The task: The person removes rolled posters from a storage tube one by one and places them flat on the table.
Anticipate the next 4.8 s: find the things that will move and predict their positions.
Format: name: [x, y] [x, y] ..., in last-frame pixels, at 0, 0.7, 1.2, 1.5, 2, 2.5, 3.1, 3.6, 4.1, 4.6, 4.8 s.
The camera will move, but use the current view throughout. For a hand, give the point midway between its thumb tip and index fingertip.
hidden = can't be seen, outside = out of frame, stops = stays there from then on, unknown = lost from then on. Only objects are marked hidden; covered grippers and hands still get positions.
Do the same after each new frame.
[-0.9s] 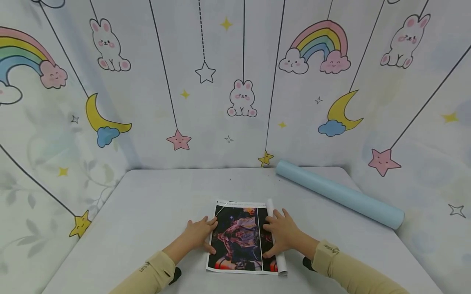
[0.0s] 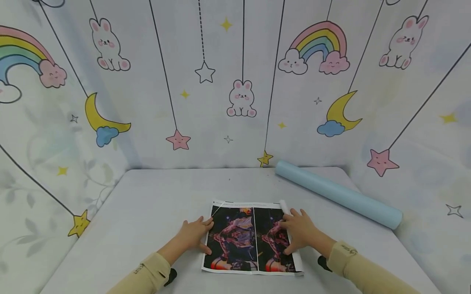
dark printed poster with white border: [252, 238] [256, 238] [257, 238] [256, 238] [256, 239] [256, 238] [255, 239] [254, 232] [250, 225] stops
left hand: [213, 240] [211, 241] [211, 242] [211, 242] [211, 242] [212, 241] [214, 249] [221, 236] [240, 248] [237, 250] [233, 252]
right hand: [284, 240] [297, 241] [298, 241] [298, 241] [298, 241] [298, 241] [295, 244] [291, 251] [280, 257] [274, 263] [270, 270]

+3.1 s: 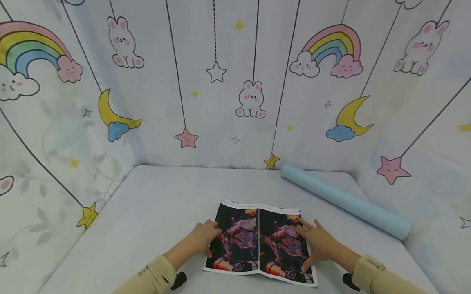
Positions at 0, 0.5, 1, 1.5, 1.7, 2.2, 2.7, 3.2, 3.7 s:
dark printed poster with white border: [259, 241] [258, 234] [255, 226] stops
left hand: [217, 248] [225, 236] [243, 250] [240, 251] [236, 252] [232, 251] stops
right hand: [300, 249] [296, 256] [284, 260] [278, 267] [273, 273] [266, 261] [275, 232] [277, 217] [276, 214]

